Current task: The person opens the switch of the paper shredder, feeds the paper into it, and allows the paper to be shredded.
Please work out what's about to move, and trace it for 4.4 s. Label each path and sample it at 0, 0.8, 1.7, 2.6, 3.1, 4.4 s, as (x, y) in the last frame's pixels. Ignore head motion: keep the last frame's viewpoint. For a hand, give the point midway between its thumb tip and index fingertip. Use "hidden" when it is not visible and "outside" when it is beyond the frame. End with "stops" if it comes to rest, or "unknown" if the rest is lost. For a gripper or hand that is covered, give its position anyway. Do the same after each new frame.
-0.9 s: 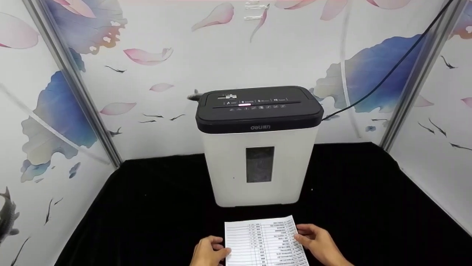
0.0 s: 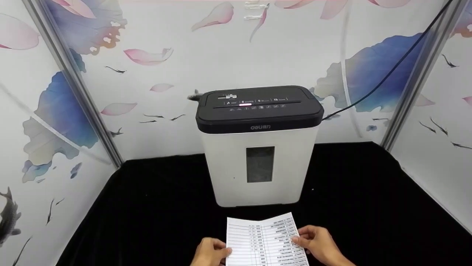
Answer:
printed paper sheet: (265, 245) (264, 232) (266, 206) (264, 163) (263, 140) (256, 76)
left hand: (234, 249) (232, 235) (231, 210) (225, 170) (223, 148) (218, 86)
right hand: (296, 235) (300, 226) (307, 201) (308, 162) (310, 137) (299, 73)

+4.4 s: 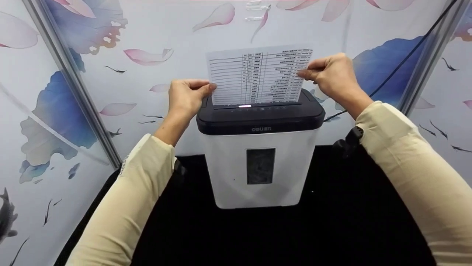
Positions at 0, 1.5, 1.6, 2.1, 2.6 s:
printed paper sheet: (257, 78) (257, 90) (256, 92) (256, 97) (256, 103)
left hand: (219, 87) (220, 88) (220, 89) (220, 99) (218, 101)
right hand: (301, 75) (298, 89) (298, 87) (298, 93) (298, 95)

